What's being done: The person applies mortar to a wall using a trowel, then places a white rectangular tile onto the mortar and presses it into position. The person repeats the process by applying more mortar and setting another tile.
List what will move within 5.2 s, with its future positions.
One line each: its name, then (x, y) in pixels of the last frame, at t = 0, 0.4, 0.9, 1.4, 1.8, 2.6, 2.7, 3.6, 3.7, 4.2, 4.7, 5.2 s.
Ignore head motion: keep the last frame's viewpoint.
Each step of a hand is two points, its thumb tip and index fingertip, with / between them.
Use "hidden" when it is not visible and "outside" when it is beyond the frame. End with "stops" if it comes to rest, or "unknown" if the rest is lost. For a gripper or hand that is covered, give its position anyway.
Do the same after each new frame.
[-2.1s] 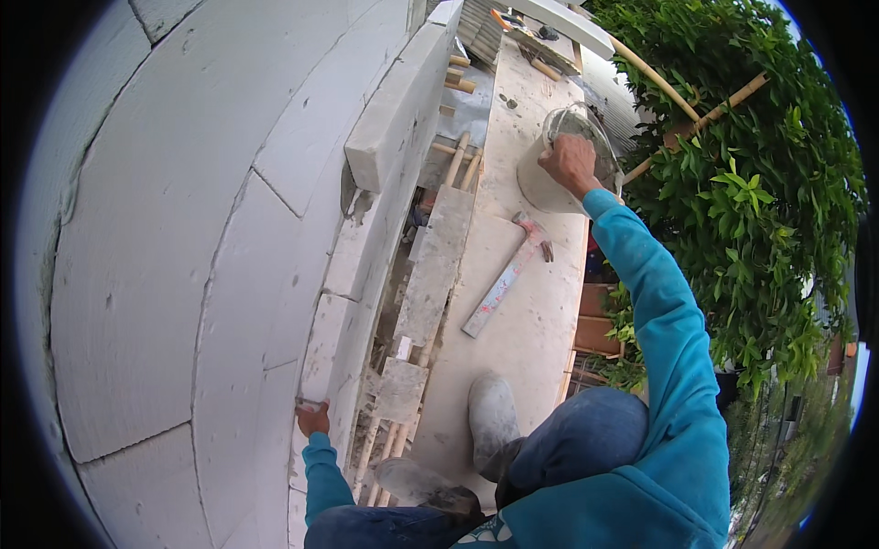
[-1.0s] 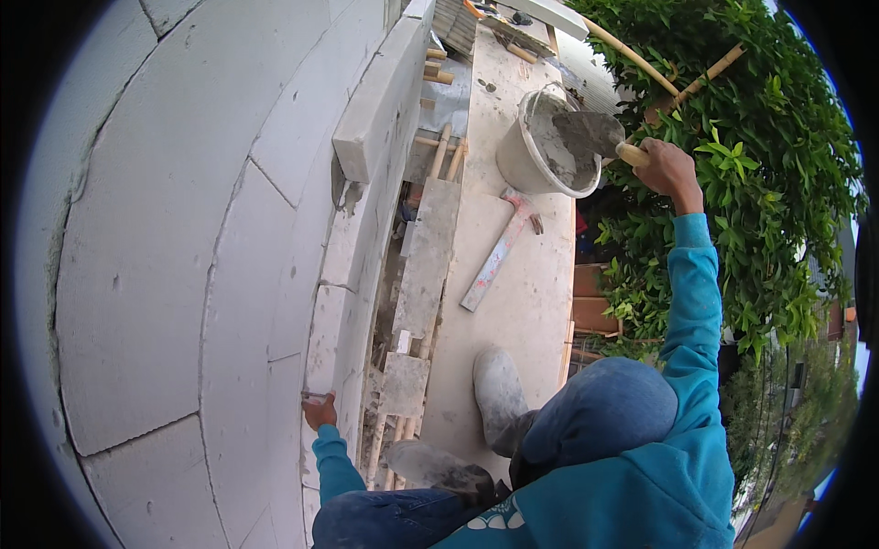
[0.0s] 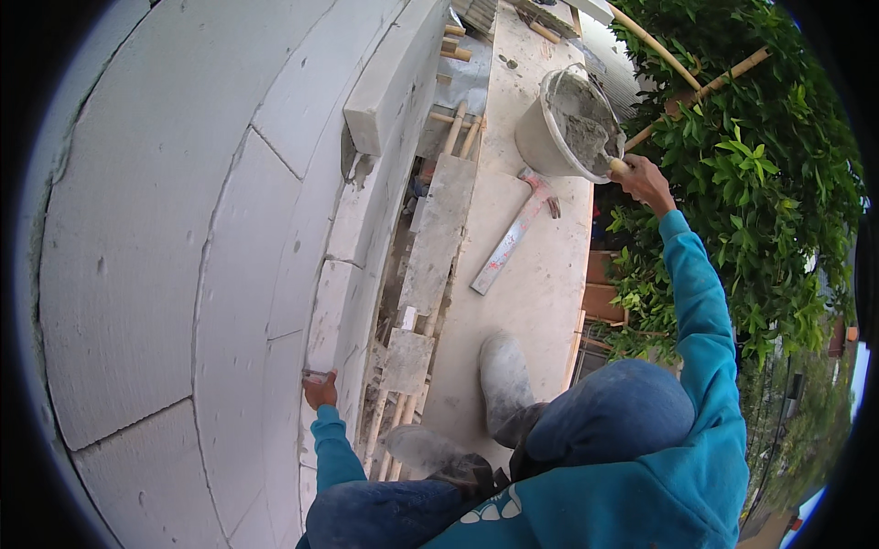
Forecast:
trowel with wooden handle: (599, 151) (601, 170) (562, 147) (365, 214) (337, 208) (331, 263) (346, 235) (315, 269) (305, 283) (313, 259) (323, 248) (346, 206)
left hand: (335, 370)/(314, 379) (335, 372)/(315, 380) (320, 391)/(315, 400) outside/(285, 546) outside/(292, 548) outside/(295, 531) outside/(295, 541) outside outside outside outside/(286, 546) outside/(296, 544)
right hand: (615, 173)/(623, 171) (602, 193)/(604, 200) (548, 200)/(551, 200) (359, 268)/(373, 261) (329, 263)/(346, 246) (344, 318)/(353, 298) (342, 285)/(354, 271) (310, 331)/(319, 313) (314, 349)/(321, 325) (320, 314)/(327, 290) (327, 292)/(337, 280) (343, 238)/(350, 230)

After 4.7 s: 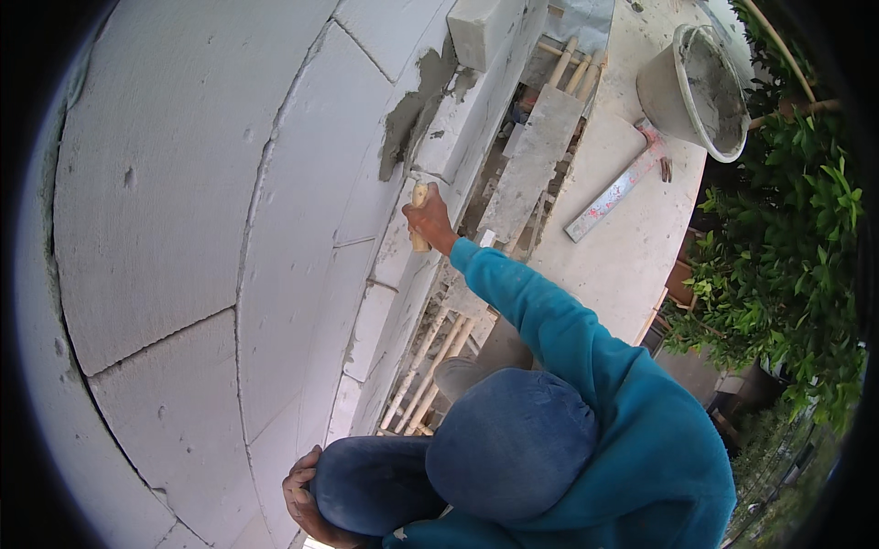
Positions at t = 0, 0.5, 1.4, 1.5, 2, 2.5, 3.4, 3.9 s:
trowel with wooden handle: (409, 158) (440, 117) (402, 185) (400, 220) (732, 94) (742, 144) (728, 119) (563, 135)
left hand: (300, 490)/(304, 465) (341, 498)/(314, 467) (308, 473)/(316, 463) (298, 469)/(310, 457) (321, 463)/(328, 443) (319, 458)/(332, 442) (331, 474)/(326, 455) (319, 494)/(339, 473)
right hand: (407, 203)/(419, 192) (433, 150)/(442, 143) (391, 234)/(407, 222) (398, 274)/(412, 255) (728, 198)/(731, 186) (768, 163)/(770, 162) (726, 168)/(735, 170) (619, 157)/(622, 142)

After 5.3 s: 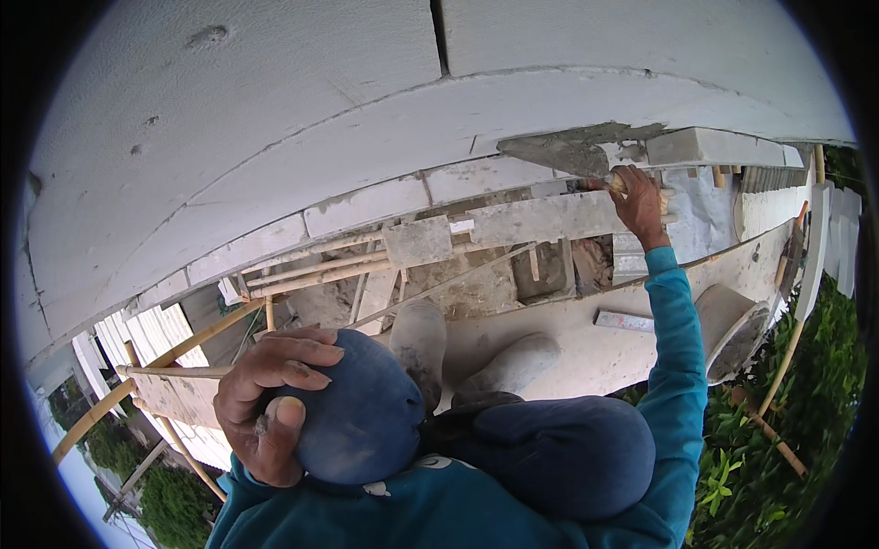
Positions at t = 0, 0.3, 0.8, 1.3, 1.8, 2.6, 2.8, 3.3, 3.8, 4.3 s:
trowel with wooden handle: (574, 162) (557, 148) (578, 140) (752, 280) (718, 366) (727, 381) (737, 385) (614, 246) (510, 159) (514, 172)
left hand: (293, 409)/(315, 381) (283, 413)/(306, 385) (291, 399)/(316, 376) (292, 344)/(308, 326) (309, 326)/(304, 322) (281, 351)/(290, 339) (271, 348)/(306, 347) (302, 406)/(326, 382) (293, 436)/(311, 406) (275, 426)/(300, 399)
right hand: (610, 191)/(615, 171) (572, 171)/(578, 155) (607, 160)/(612, 140) (762, 330)/(775, 325) (719, 382)/(719, 383) (693, 384)/(690, 390) (699, 392)/(694, 402) (638, 292)/(645, 279) (545, 187)/(547, 174) (544, 196)/(548, 181)

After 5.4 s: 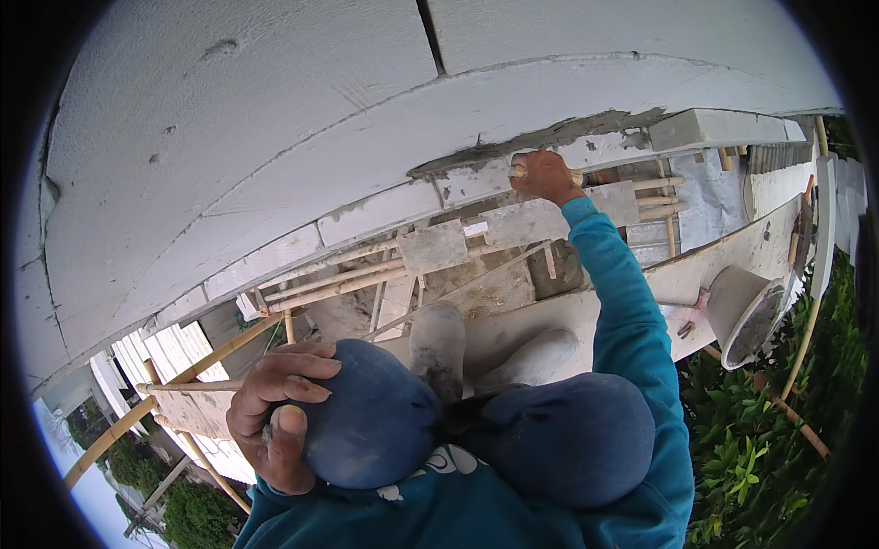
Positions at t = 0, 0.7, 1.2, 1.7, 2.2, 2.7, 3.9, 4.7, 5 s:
trowel with wooden handle: (492, 159) (559, 132) (595, 124) (795, 332) (740, 344) (731, 349) (584, 186) (517, 149) (516, 151)
left hand: (289, 415)/(315, 395) (290, 402)/(320, 386) (264, 387)/(296, 370) (269, 335)/(268, 330) (287, 339)/(304, 321) (306, 335)/(333, 334) (321, 408)/(343, 387) (324, 429)/(336, 404) (318, 427)/(331, 401)
right hand: (513, 181)/(515, 166) (594, 151)/(595, 131) (631, 145)/(635, 125) (783, 380)/(795, 381) (738, 355)/(740, 355) (712, 364)/(709, 366) (623, 216)/(626, 203) (555, 175)/(554, 157) (551, 178)/(548, 156)

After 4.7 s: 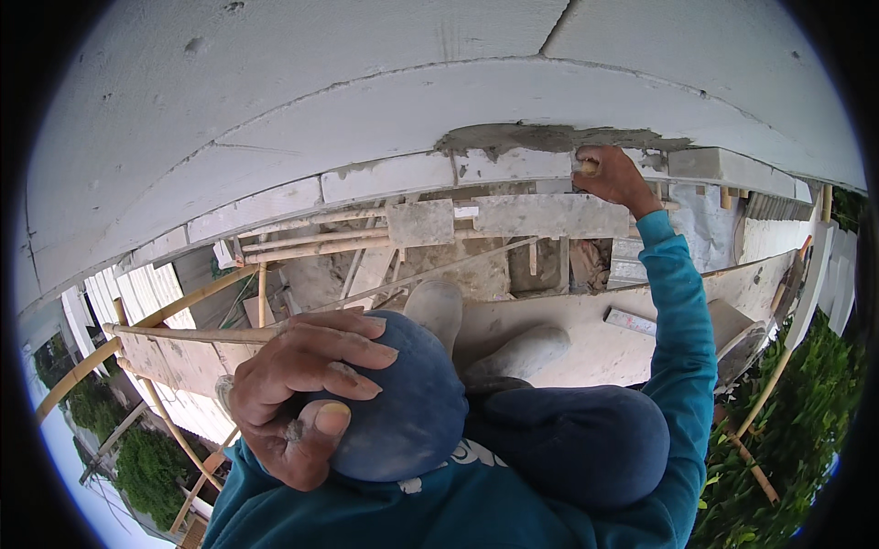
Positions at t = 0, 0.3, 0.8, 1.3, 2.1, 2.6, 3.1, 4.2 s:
trowel with wooden handle: (547, 143) (547, 145) (588, 159) (608, 159) (514, 161) (621, 153) (725, 241) (711, 389)
left hand: (346, 413)/(363, 385) (338, 410)/(358, 382) (318, 401)/(344, 376) (317, 371)/(343, 362) (294, 341)/(321, 333) (288, 342)/(324, 343) (308, 295)/(327, 309) (332, 279)/(340, 266)
right hand: (579, 176)/(580, 159) (577, 178)/(577, 156) (617, 183)/(613, 166) (639, 188)/(639, 173) (538, 198)/(544, 188) (635, 180)/(643, 171) (717, 290)/(729, 285) (701, 418)/(694, 419)

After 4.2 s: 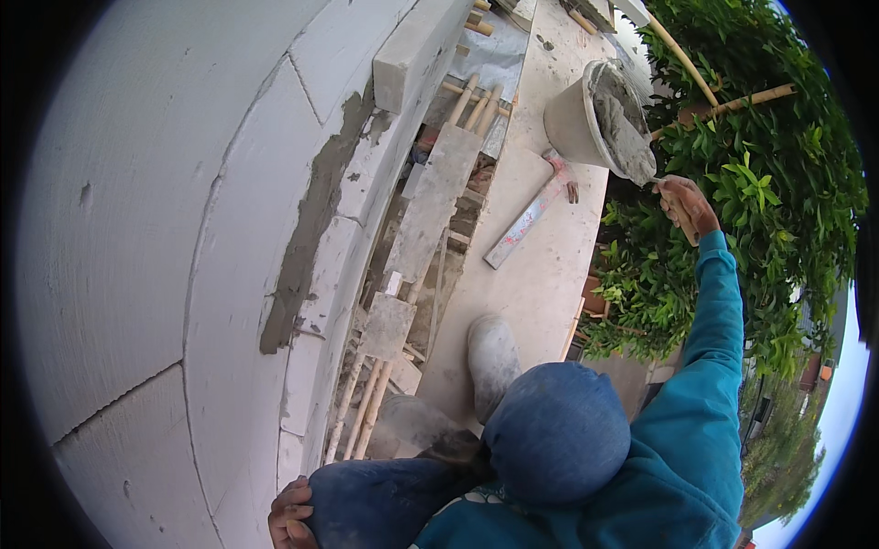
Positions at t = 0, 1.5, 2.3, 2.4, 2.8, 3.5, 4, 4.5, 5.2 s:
trowel with wooden handle: (637, 158) (370, 180) (382, 223) (376, 238) (363, 290) (379, 204) (415, 135) (399, 156) (370, 233)
left hand: (300, 519)/(301, 505) outside/(311, 540) outside/(328, 538) outside/(330, 538) outside/(331, 537) outside/(330, 542) outside/(318, 536) outside/(315, 538) outside/(308, 537)
right hand: (663, 183)/(660, 192) (360, 215)/(372, 212) (396, 232)/(408, 241) (394, 252)/(405, 260) (387, 309)/(390, 296) (413, 205)/(411, 188) (430, 152)/(444, 149) (401, 190)/(404, 198) (367, 263)/(376, 266)

